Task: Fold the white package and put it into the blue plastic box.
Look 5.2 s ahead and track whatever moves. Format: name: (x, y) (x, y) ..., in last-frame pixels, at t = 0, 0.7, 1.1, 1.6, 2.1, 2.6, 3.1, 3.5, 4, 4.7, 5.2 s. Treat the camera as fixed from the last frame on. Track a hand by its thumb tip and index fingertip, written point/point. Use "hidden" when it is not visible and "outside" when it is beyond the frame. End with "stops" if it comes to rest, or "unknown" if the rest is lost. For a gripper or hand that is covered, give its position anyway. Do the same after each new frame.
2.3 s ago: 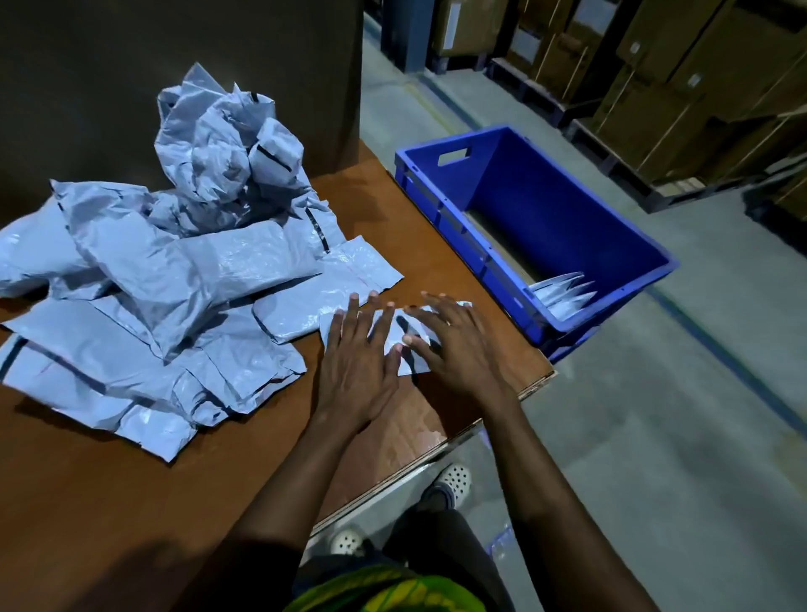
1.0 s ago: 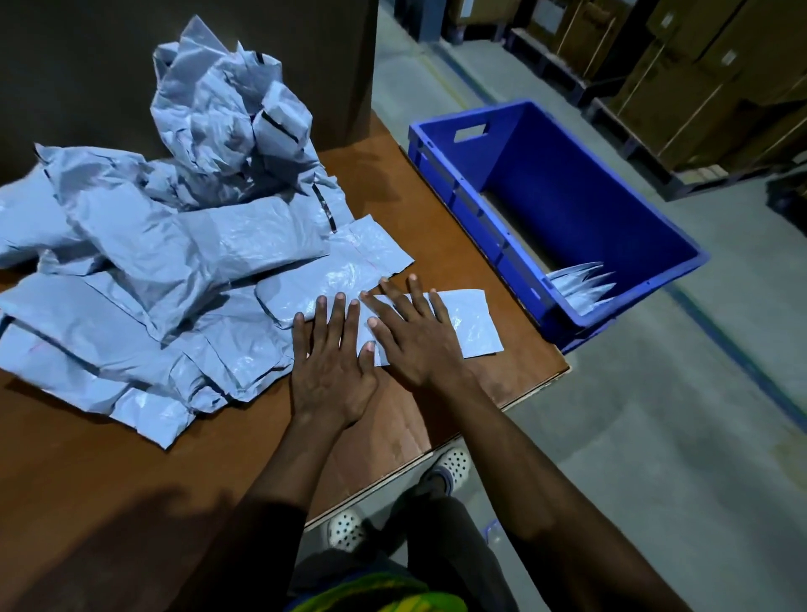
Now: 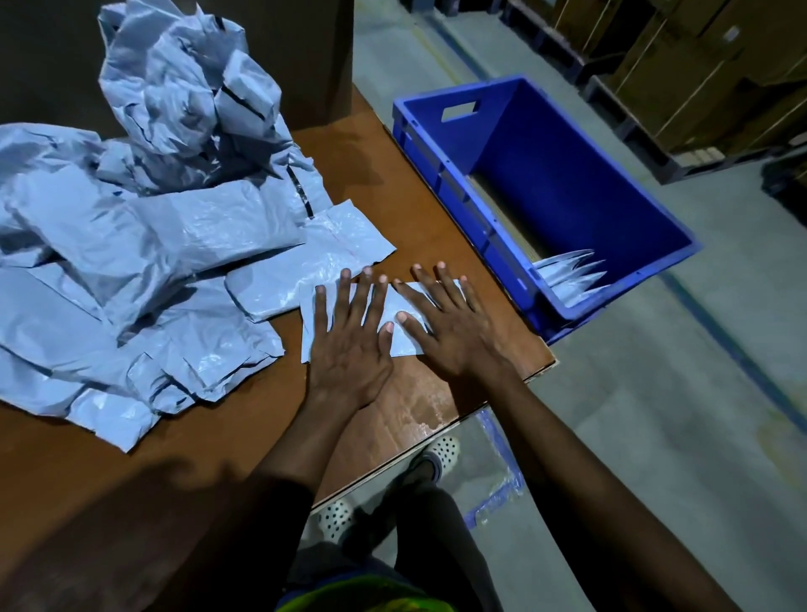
white plastic package: (382, 319) (388, 316) (410, 295) (523, 166) (591, 175) (546, 250) (536, 267) (557, 250) stops
white plastic package: (311, 261) (311, 261) (311, 261) (311, 261) (311, 261) (311, 261) (311, 261) (311, 261) (311, 261) (337, 251) (411, 288)
left hand: (386, 321)/(376, 276) (377, 339)/(376, 320) (363, 307)/(373, 295) (473, 155)/(457, 159) (558, 165)/(543, 165) (518, 255)/(518, 247) (534, 262)/(514, 274) (528, 209)/(535, 202) (359, 251)/(375, 239) (297, 300)/(304, 292) (384, 307)/(389, 290)
right hand: (406, 312)/(403, 276) (412, 341)/(420, 335) (434, 303)/(440, 281) (566, 144)/(562, 142) (628, 168)/(620, 163) (573, 232)/(572, 234) (556, 254)/(549, 257) (562, 199)/(554, 201) (442, 213)/(432, 209) (372, 275)/(369, 267) (446, 309)/(445, 302)

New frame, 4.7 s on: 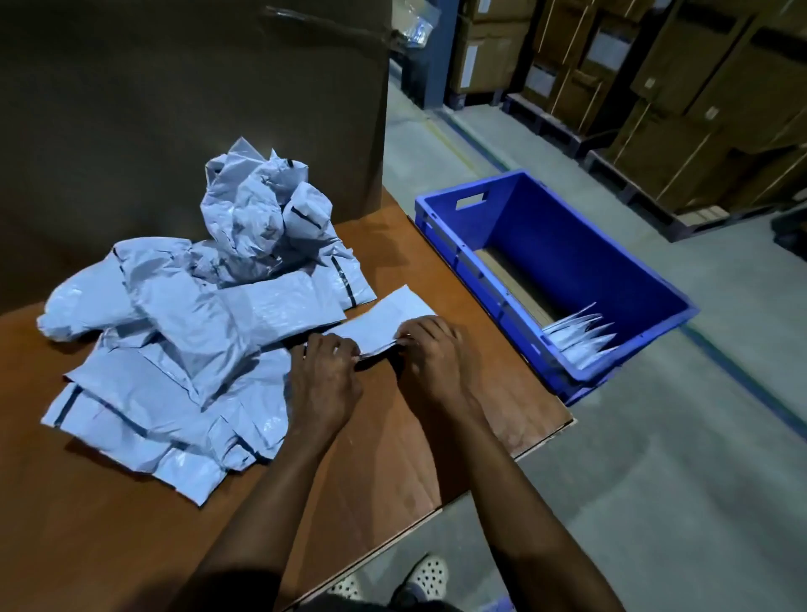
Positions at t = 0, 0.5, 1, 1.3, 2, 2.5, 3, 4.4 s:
white plastic package: (375, 326) (438, 356) (432, 363) (433, 365) (434, 363) stops
left hand: (341, 368)/(348, 362) (416, 374)/(420, 358) (432, 385)/(423, 346) (432, 389)/(426, 345) (436, 383)/(430, 343) (424, 365)/(417, 331) (425, 359)/(418, 327) (383, 401)/(392, 380)
right hand: (404, 345)/(402, 339) (470, 375)/(468, 368) (455, 365)/(449, 343) (452, 373)/(456, 342) (451, 370)/(463, 340) (442, 355)/(452, 329) (439, 357)/(441, 327) (410, 357)/(400, 345)

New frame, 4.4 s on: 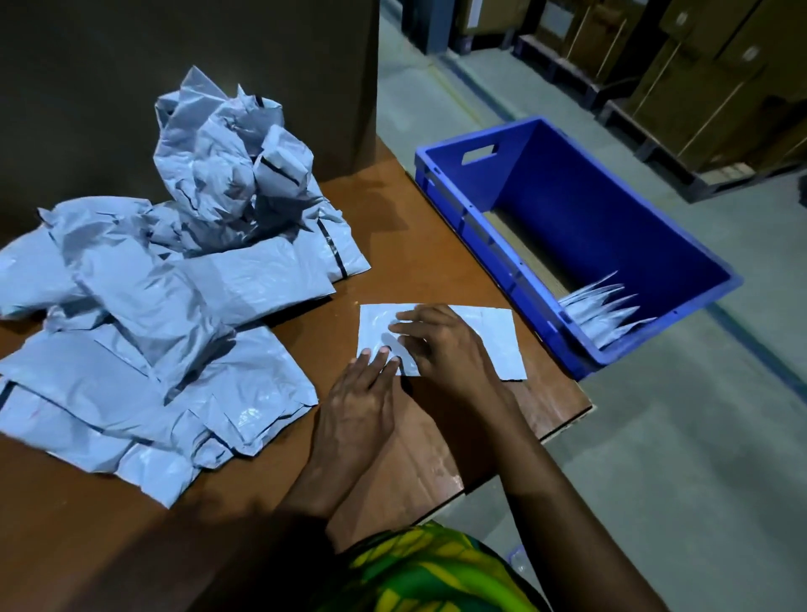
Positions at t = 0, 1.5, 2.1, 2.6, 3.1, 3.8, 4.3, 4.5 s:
white plastic package: (440, 341) (436, 338) (435, 334) (438, 298) (420, 337) stops
left hand: (378, 385)/(388, 361) (430, 343)/(428, 304) (429, 337)/(419, 289) (379, 311)/(401, 294) (412, 343)/(403, 304) (413, 351)/(405, 310) (371, 389)/(363, 351) (353, 393)/(359, 365)
right hand: (408, 336)/(396, 323) (445, 337)/(454, 301) (442, 322)/(456, 288) (485, 301)/(474, 297) (435, 339)/(440, 316) (430, 341)/(439, 306) (430, 336)/(436, 312) (399, 346)/(392, 326)

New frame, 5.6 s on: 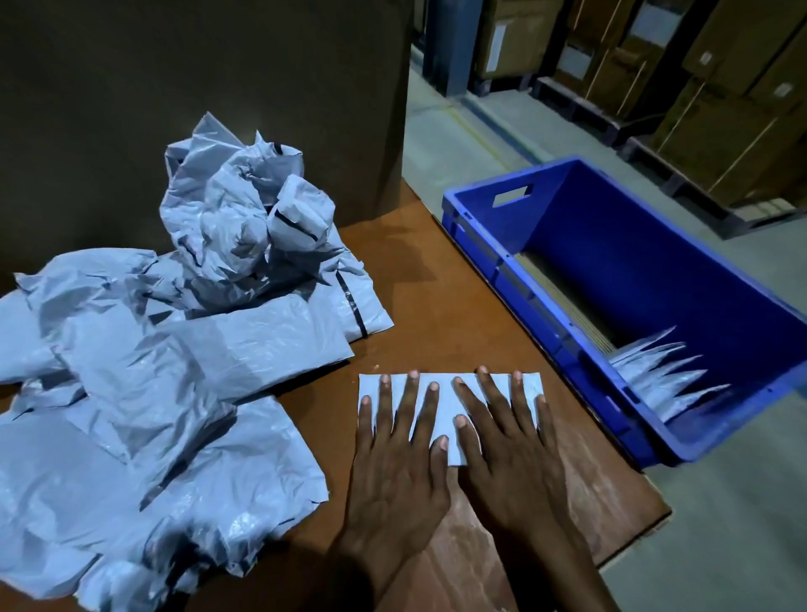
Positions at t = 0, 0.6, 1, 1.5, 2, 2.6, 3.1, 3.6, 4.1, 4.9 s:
white plastic package: (450, 418) (453, 416) (452, 415) (457, 414) (451, 407) (447, 396) (468, 388) (650, 275) (626, 314) (629, 348)
left hand: (437, 436)/(428, 381) (444, 421)/(441, 373) (446, 422)/(442, 375) (419, 421)/(405, 375) (441, 468)/(434, 425) (407, 425)/(405, 424) (399, 376)/(389, 373) (553, 281)/(568, 271) (595, 325)/(575, 305) (608, 353)/(598, 344)
right hand: (471, 420)/(466, 377) (473, 420)/(475, 377) (474, 427)/(474, 381) (442, 419)/(448, 378) (483, 452)/(478, 437) (492, 434)/(490, 414) (552, 375)/(532, 366) (747, 268)/(720, 272) (651, 311)/(649, 310) (638, 335)/(621, 327)

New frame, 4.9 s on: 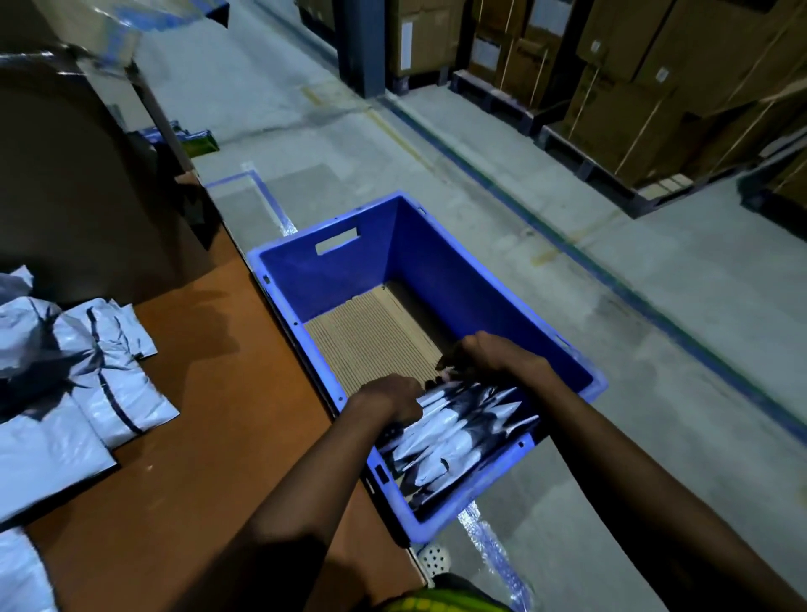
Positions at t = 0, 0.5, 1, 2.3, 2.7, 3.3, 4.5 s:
white package with black stripe: (40, 457) (40, 457) (40, 457) (220, 448) (253, 475) (265, 469) (258, 477)
left hand: (408, 406)/(414, 390) (244, 415)/(258, 399) outside (118, 522)/(97, 461) (192, 537)/(201, 463) (225, 507)/(220, 448) (219, 527)/(216, 466)
right hand: (448, 377)/(438, 368) (318, 393)/(320, 385) outside (215, 512)/(189, 489) (226, 507)/(242, 473) (242, 489)/(251, 439) (260, 504)/(265, 479)

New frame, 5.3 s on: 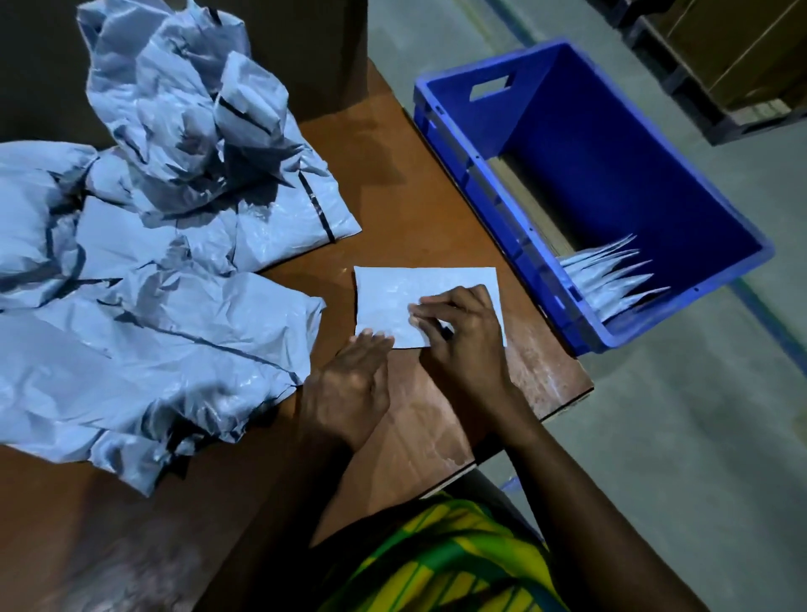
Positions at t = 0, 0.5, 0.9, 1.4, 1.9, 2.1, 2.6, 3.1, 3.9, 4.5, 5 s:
white package with black stripe: (427, 307) (425, 307) (425, 306) (430, 306) (432, 305) (433, 305) (416, 300) (416, 301) (406, 306) (418, 306) (414, 305)
left hand: (373, 356)/(384, 337) (369, 365)/(380, 346) (371, 374)/(384, 353) (424, 303)/(425, 259) (433, 298)/(422, 256) (415, 325)/(409, 255) (399, 355)/(403, 313) (405, 324)/(393, 284) (358, 317)/(335, 282) (371, 324)/(357, 281) (394, 358)/(397, 320)
right hand: (418, 315)/(415, 304) (360, 305)/(348, 270) (391, 274)/(380, 248) (445, 294)/(449, 256) (438, 295)/(449, 255) (434, 321)/(439, 254) (432, 333)/(442, 320) (432, 302)/(427, 283) (408, 305)/(412, 269) (423, 331)/(442, 291) (436, 345)/(445, 318)

